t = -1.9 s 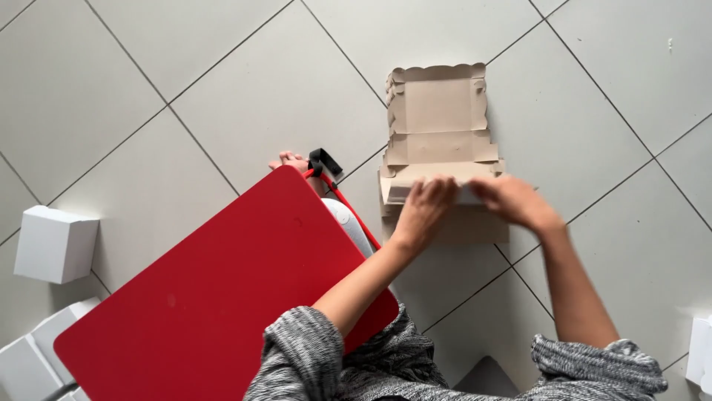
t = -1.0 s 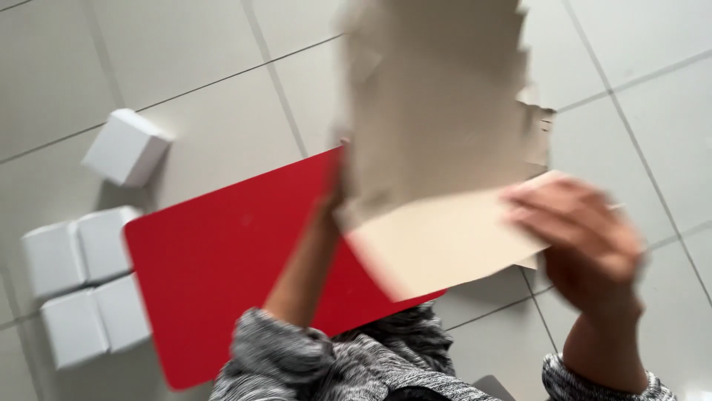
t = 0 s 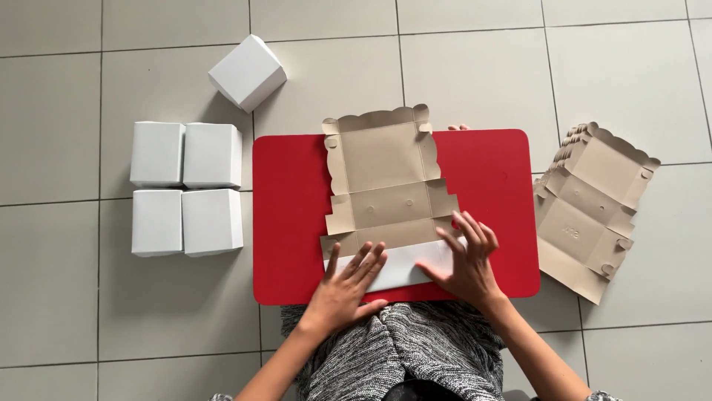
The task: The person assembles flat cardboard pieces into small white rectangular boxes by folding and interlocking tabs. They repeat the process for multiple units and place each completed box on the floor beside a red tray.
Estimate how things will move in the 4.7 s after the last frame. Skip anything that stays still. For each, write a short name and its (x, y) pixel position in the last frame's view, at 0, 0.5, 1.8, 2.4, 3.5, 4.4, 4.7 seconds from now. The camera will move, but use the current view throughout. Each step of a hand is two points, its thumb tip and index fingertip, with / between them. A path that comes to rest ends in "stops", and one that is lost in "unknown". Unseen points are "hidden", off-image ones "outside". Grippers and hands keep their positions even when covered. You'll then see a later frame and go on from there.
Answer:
left hand: (389, 303)/(388, 253) (341, 308)/(361, 260) (370, 214)/(360, 184) (370, 198)/(360, 168) (375, 197)/(363, 164) (351, 194)/(338, 164) (354, 183)/(357, 161)
right hand: (416, 262)/(442, 227) (434, 304)/(439, 242) (412, 188)/(416, 139) (422, 194)/(424, 168) (431, 192)/(437, 163) (426, 195)/(430, 166) (442, 180)/(454, 149)

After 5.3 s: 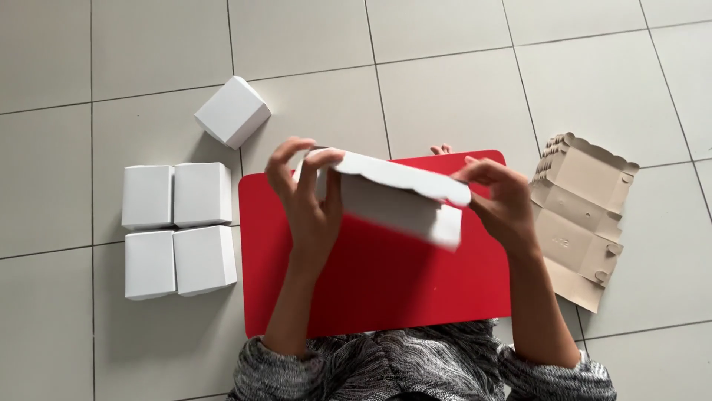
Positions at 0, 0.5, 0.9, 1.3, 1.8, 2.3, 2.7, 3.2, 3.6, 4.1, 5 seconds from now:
white and brown cardboard box: (384, 195) (364, 207) (341, 209) (338, 214) (339, 210) (346, 217) (338, 224) (398, 231) (382, 241) (388, 234) (381, 231)
left hand: (341, 166)/(340, 154) (439, 241)/(416, 218) (406, 239)/(397, 240) (395, 236)/(397, 234) (390, 247)/(396, 237) (404, 261)/(408, 249) (402, 266)/(401, 241) (368, 322)/(362, 311) (388, 319)/(361, 235) (393, 284)/(389, 246) (405, 301)/(393, 269)
right hand: (445, 192)/(455, 174) (427, 221)/(433, 226) (420, 238)/(427, 231) (416, 237)/(420, 237) (405, 246)/(411, 246) (406, 249)/(425, 254) (406, 261)/(416, 244) (454, 177)/(439, 155) (422, 222)/(420, 211) (411, 245)/(418, 244) (401, 254)/(408, 259)

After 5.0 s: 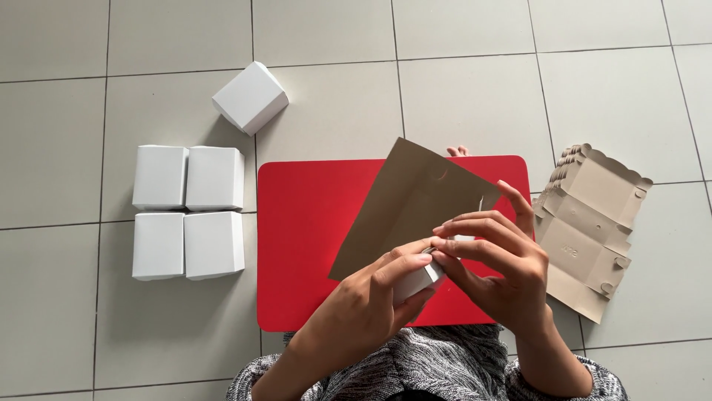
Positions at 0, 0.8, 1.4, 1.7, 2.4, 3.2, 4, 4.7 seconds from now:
white and brown cardboard box: (414, 223) (417, 194) (410, 202) (403, 199) (370, 212) (364, 209) (366, 216) (368, 215)
left hand: (433, 294)/(428, 261) (346, 278)/(377, 242) (415, 273)/(421, 239) (399, 259)/(418, 241) (419, 289)/(418, 240) (394, 247)/(393, 241) (414, 262)/(414, 251) (409, 278)/(424, 240)
right hand: (432, 248)/(438, 253) (386, 281)/(387, 267) (509, 214)/(530, 194) (517, 192)/(519, 173) (414, 271)/(420, 234) (441, 257)/(444, 258) (420, 256)/(427, 257) (418, 253)/(432, 247)

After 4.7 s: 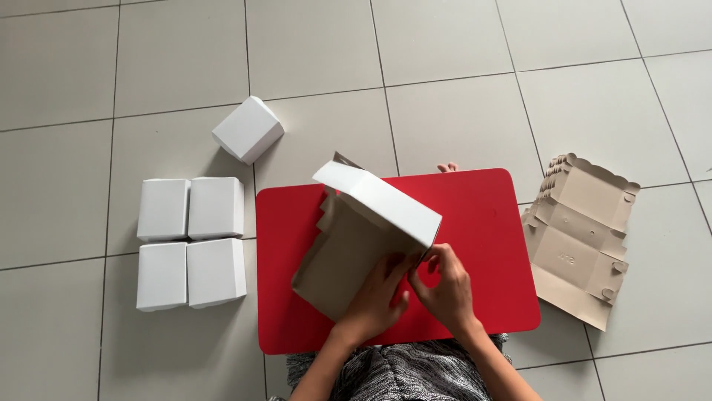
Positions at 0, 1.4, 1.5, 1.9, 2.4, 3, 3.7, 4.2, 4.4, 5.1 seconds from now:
white and brown cardboard box: (362, 234) (352, 237) (356, 235) (362, 230) (396, 229) (405, 249) (413, 254) (408, 252) (402, 253) (400, 255)
left hand: (405, 294)/(417, 255) (391, 282)/(394, 278) (390, 282)/(393, 277) (400, 283)/(406, 266) (396, 276)/(405, 271) (428, 283)/(439, 275) (388, 239)/(397, 245) (410, 247)/(396, 249) (403, 251)/(390, 241) (399, 261)/(382, 242)
right hand: (413, 269)/(426, 262) (409, 281)/(408, 277) (410, 285)/(405, 277) (404, 287)/(421, 281) (488, 283)/(456, 225) (447, 259)/(458, 225) (482, 242)/(462, 223) (451, 256)/(449, 224) (417, 282)/(434, 225) (406, 317)/(413, 233)

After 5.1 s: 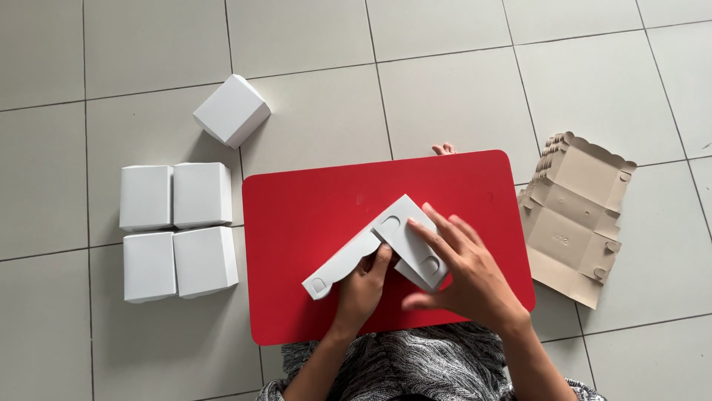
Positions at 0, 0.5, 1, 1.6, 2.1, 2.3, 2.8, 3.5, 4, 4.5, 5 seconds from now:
white and brown cardboard box: (395, 243) (391, 248) (386, 247) (387, 247) (392, 238) (394, 238) (391, 240) (393, 231) (386, 226) (399, 234) (417, 240)
left hand: (394, 249)/(376, 229) (407, 267)/(394, 231) (417, 255)/(395, 230) (409, 263)/(403, 247) (423, 268)/(424, 261) (419, 270)/(426, 268) (404, 258)/(410, 243) (410, 249)/(412, 253) (388, 238)/(402, 249) (280, 257)/(287, 243) (382, 274)/(374, 213)
right hand: (402, 307)/(409, 221) (404, 244)/(413, 226) (412, 239)/(412, 237) (402, 241)/(402, 232) (406, 247)/(403, 217) (408, 243)/(406, 213) (410, 264)/(428, 236) (424, 248)/(430, 252) (417, 262)/(409, 249) (476, 209)/(473, 193) (432, 217)/(444, 184)

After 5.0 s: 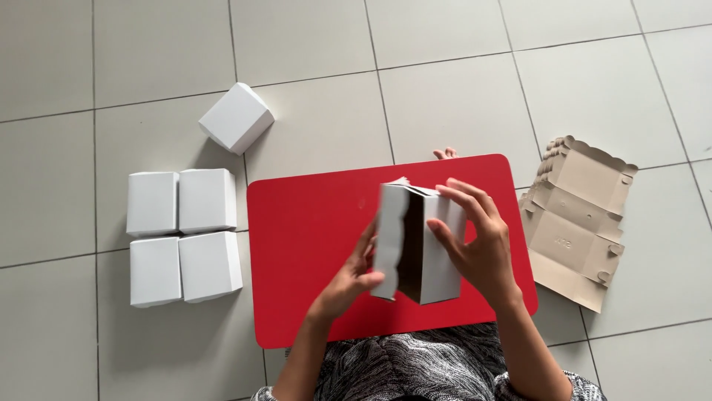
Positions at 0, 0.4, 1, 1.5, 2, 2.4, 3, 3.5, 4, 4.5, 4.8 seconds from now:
white and brown cardboard box: (416, 242) (416, 243) (414, 238) (394, 248) (385, 250) (389, 250) (382, 250) stops
left hand: (382, 276)/(374, 216) (387, 270)/(381, 211) (391, 272)/(383, 213) (386, 300)/(398, 235) (360, 248)/(330, 219) (358, 250)/(331, 220) (358, 246)/(325, 225) (356, 243)/(329, 221) (357, 244)/(330, 220) (351, 241)/(329, 219) (335, 239)/(313, 217)
right hand: (430, 219)/(441, 187) (415, 316)/(403, 238) (407, 299)/(408, 224) (429, 229)/(437, 198) (423, 236)/(417, 210) (426, 176)/(447, 112) (400, 218)/(412, 182) (413, 214)/(404, 194) (413, 214)/(405, 194) (415, 218)/(410, 190) (428, 221)/(432, 188)

